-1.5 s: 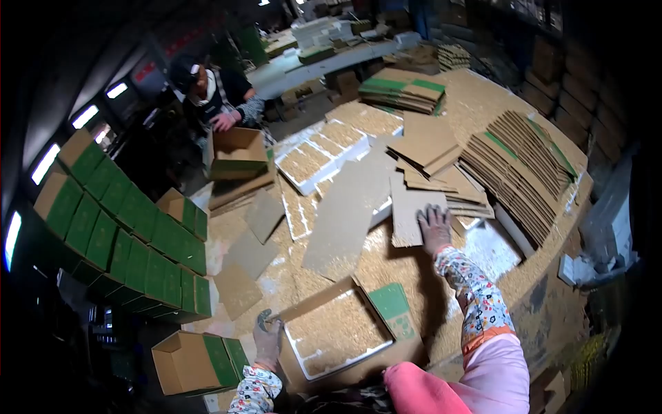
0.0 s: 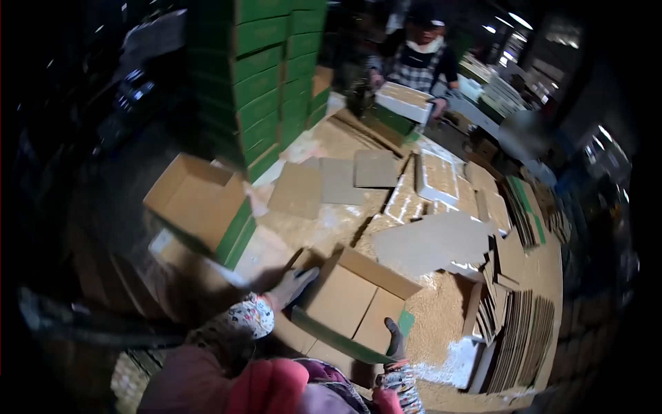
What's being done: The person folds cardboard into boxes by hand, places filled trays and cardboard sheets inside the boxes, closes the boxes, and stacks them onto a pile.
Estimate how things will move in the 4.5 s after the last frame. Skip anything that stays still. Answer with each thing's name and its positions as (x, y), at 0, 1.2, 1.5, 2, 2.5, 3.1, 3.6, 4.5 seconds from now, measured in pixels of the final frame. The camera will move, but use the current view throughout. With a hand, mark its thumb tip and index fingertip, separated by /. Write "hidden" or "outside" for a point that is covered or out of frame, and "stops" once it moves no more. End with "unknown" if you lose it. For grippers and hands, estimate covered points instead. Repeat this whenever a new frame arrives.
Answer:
green and brown cardboard box: (354, 305) (192, 190) stops
green and brown cardboard box: (316, 342) (330, 319) (371, 320) (380, 324) (368, 324) (367, 335) (368, 328) (365, 306)
white foam tray of husks: (378, 238) (378, 238) (378, 238) (378, 238) (378, 238) (379, 257) (363, 246) (334, 236)
cardboard sheet: (343, 300) (180, 185) stops
left hand: (315, 275)/(317, 275) (277, 325)/(275, 283) (305, 258)/(318, 248) (333, 374)/(367, 338) (341, 305)/(336, 309) (348, 281)/(346, 250) (341, 247)/(337, 235) (301, 217)/(319, 220)
right hand: (389, 321)/(383, 314) (398, 377)/(401, 370) (454, 345)/(455, 338) (408, 313)/(442, 305) (415, 347)/(416, 335) (409, 351)/(427, 336) (413, 347)/(425, 333) (413, 306)/(412, 304)

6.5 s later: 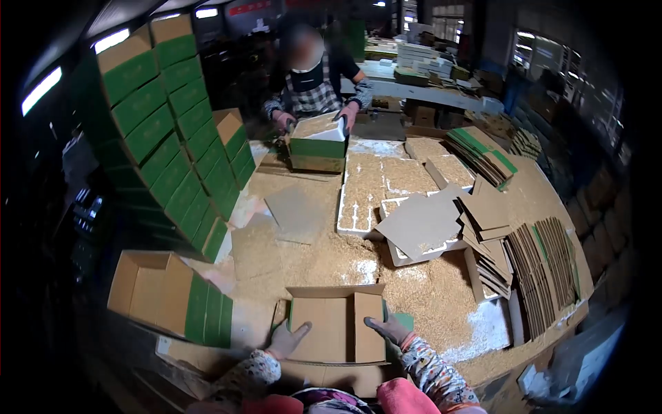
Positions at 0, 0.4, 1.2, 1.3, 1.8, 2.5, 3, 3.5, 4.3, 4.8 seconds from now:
green and brown cardboard box: (336, 326) (299, 304) (142, 279) stops
green and brown cardboard box: (331, 375) (331, 375) (341, 349) (336, 351) (363, 338) (341, 354) (340, 331) (328, 332) (345, 330) (345, 330)
white foam tray of husks: (422, 233) (422, 233) (422, 233) (422, 233) (422, 233) (422, 233) (422, 233) (419, 225) (325, 327) (338, 309)
cardboard sheet: (323, 329) (292, 284) hidden hidden hidden hidden hidden hidden hidden hidden
cardboard sheet: (416, 226) (416, 226) (416, 226) (416, 226) (416, 226) (416, 226) (416, 226) (416, 216) (343, 318) (333, 335)
cardboard sheet: hidden hidden hidden hidden hidden hidden hidden hidden (339, 261) (304, 261)
left hand: (310, 326)/(304, 319) (156, 331)/(139, 319) (261, 365)/(242, 349) (279, 365)/(255, 344) (304, 336)/(290, 340) (305, 353)/(285, 328) (280, 330)/(276, 310) (293, 299)/(289, 286) (302, 276)/(312, 280) (279, 239)/(276, 234)
right hand: (366, 322)/(371, 309) (343, 319)/(334, 314) (382, 363)/(403, 356) (389, 375)/(398, 369) (432, 319)/(434, 311) (365, 390)/(377, 352) (382, 344)/(396, 325) (417, 239)/(411, 240) (376, 339)/(377, 334) (379, 353)/(371, 346)

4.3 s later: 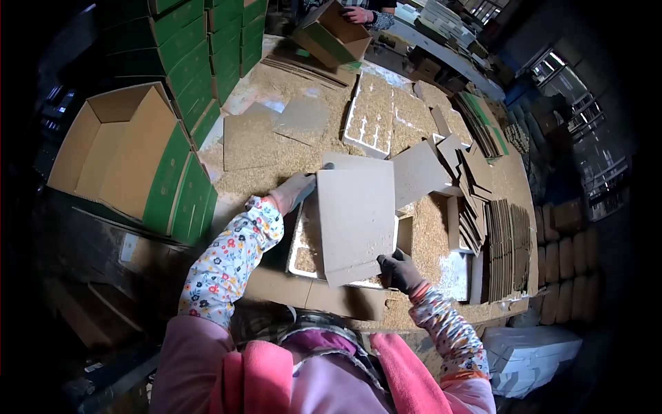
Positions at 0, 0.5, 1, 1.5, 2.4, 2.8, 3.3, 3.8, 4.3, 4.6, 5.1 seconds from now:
green and brown cardboard box: (346, 243) (346, 243) (346, 243) (339, 231) (105, 131) stops
green and brown cardboard box: (316, 293) (316, 293) (316, 293) (316, 293) (317, 262) (332, 249) (313, 242) (378, 245) (372, 256) (353, 259) (374, 246)
white foam tray of husks: (336, 233) (355, 214) hidden hidden hidden hidden hidden hidden hidden hidden hidden
cardboard sheet: (355, 226) (348, 242) (347, 238) (327, 224) hidden hidden hidden hidden hidden hidden hidden
cardboard sheet: (362, 166) (309, 158) (273, 150) stops
left hand: (327, 172)/(332, 178) (315, 125)/(308, 119) (313, 216)/(308, 202) (281, 212)/(286, 208) (225, 269)/(206, 249) (295, 240)/(289, 211) (240, 222)/(227, 212) (308, 202)/(299, 210) (338, 276)/(320, 236) (319, 253)/(288, 210) (285, 273)/(294, 254)
right hand: (384, 254)/(381, 250) (390, 269)/(382, 260) (405, 240)/(407, 220) (382, 241)/(375, 232) (373, 281)/(388, 278) (426, 279)/(421, 268) (384, 275)/(386, 270) (442, 245)/(447, 240) (393, 241)/(402, 230) (381, 278)/(397, 240) (406, 247)/(400, 239)

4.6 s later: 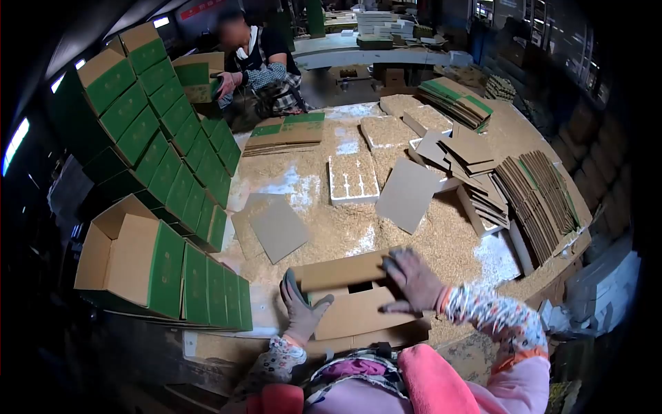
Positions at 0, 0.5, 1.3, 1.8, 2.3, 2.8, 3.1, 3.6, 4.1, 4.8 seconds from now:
green and brown cardboard box: (354, 295) (373, 277) (338, 303) (355, 285) (364, 272) (368, 274) (368, 274) (359, 277) (109, 246) (120, 243)
green and brown cardboard box: (367, 336) (367, 336) (367, 336) (367, 336) (367, 336) (367, 336) (367, 336) (367, 336) (367, 336) (347, 304)
white foam tray of husks: (478, 212) (478, 212) (479, 213) (440, 242) (358, 271) (364, 287) hidden hidden hidden hidden
cardboard sheet: (278, 230) (278, 230) (278, 230) (278, 230) (281, 230) (374, 251) (370, 275) (347, 286) hidden hidden
left hand: (330, 300)/(289, 275) (314, 326)/(315, 308) (316, 268)/(312, 261) (307, 254)/(315, 259) (297, 234)/(284, 242) (341, 275)/(344, 266) (350, 294)/(355, 285) (332, 286)/(321, 286) (96, 294)/(90, 287) (312, 332)/(284, 314)
right hand: (388, 302)/(390, 263) (408, 263)/(407, 257) (490, 218)/(495, 228) (472, 270)/(461, 267) (413, 277)/(413, 272) (417, 233)/(423, 211) (397, 272)/(386, 253) (397, 267)/(396, 255) (142, 219)/(153, 207) (422, 315)/(429, 309)

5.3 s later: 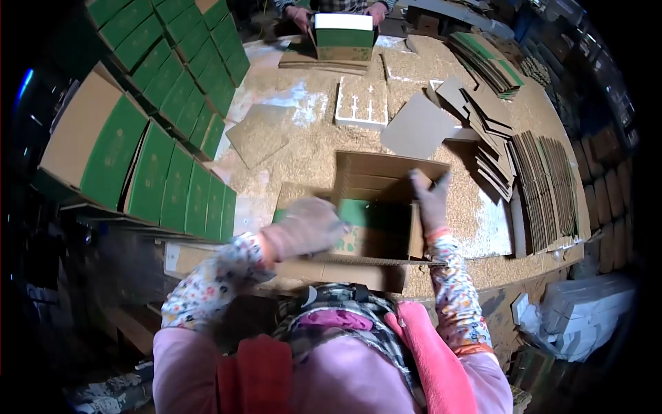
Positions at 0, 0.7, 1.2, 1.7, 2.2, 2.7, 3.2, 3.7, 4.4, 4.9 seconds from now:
green and brown cardboard box: (383, 210) (336, 221) (337, 232) (329, 204) (334, 212) (347, 190) (350, 193) (350, 204) (348, 198) (338, 205)
white foam tray of husks: (362, 102) (362, 102) (362, 102) (362, 104) (336, 118) (381, 154) (350, 198) (350, 198) hidden hidden
cardboard sheet: (418, 127) (418, 127) (418, 127) (418, 127) (418, 127) (418, 127) (418, 127) (375, 131) (344, 200) (321, 206)
left hand: (341, 226)/(322, 227) (311, 213)/(300, 204) (286, 200)/(272, 177) (298, 208)/(286, 190) (295, 196)/(284, 178) (305, 151)/(306, 145) (305, 170)/(301, 160) (308, 158)/(303, 155) (308, 181)/(306, 168) (307, 198)/(297, 193)
right hand: (411, 181)/(431, 169) (367, 252)/(382, 216) (380, 213)/(392, 192) (339, 132)/(341, 130) (361, 125)/(357, 125) (429, 164)/(423, 155) (405, 181)/(422, 162) (397, 160)/(396, 143) (381, 184)/(377, 166) (376, 201)/(378, 192)

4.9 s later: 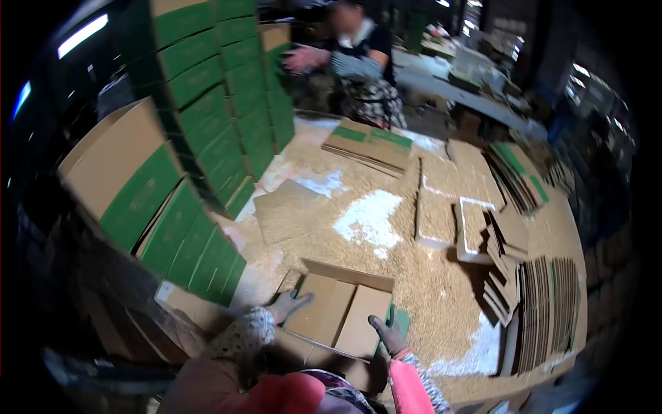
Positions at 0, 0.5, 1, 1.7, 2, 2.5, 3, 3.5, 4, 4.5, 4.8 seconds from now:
green and brown cardboard box: (339, 310) (245, 60) (114, 140) (105, 145) stops
green and brown cardboard box: (331, 357) (331, 357) (331, 357) (331, 357) (329, 334) (359, 323) (374, 348) (358, 335) (374, 331) (344, 309) (340, 303)
left hand: (311, 298)/(304, 288) (62, 186)/(61, 182) (73, 189)/(72, 178) (84, 239)/(80, 222) (286, 328)/(269, 304) (294, 274)/(285, 283) (342, 361)/(320, 354) (330, 328)/(326, 307) (328, 329)/(333, 312) (315, 283)/(317, 259) (318, 278)/(312, 256)
right hand: (375, 318)/(380, 307) (235, 104)/(238, 112) (111, 184)/(122, 145) (178, 276)/(188, 219) (380, 365)/(395, 365) (446, 332)/(452, 333) (412, 324)/(447, 304) (416, 325)/(416, 312) (450, 334)/(422, 325) (422, 282)/(425, 279) (478, 243)/(479, 254)

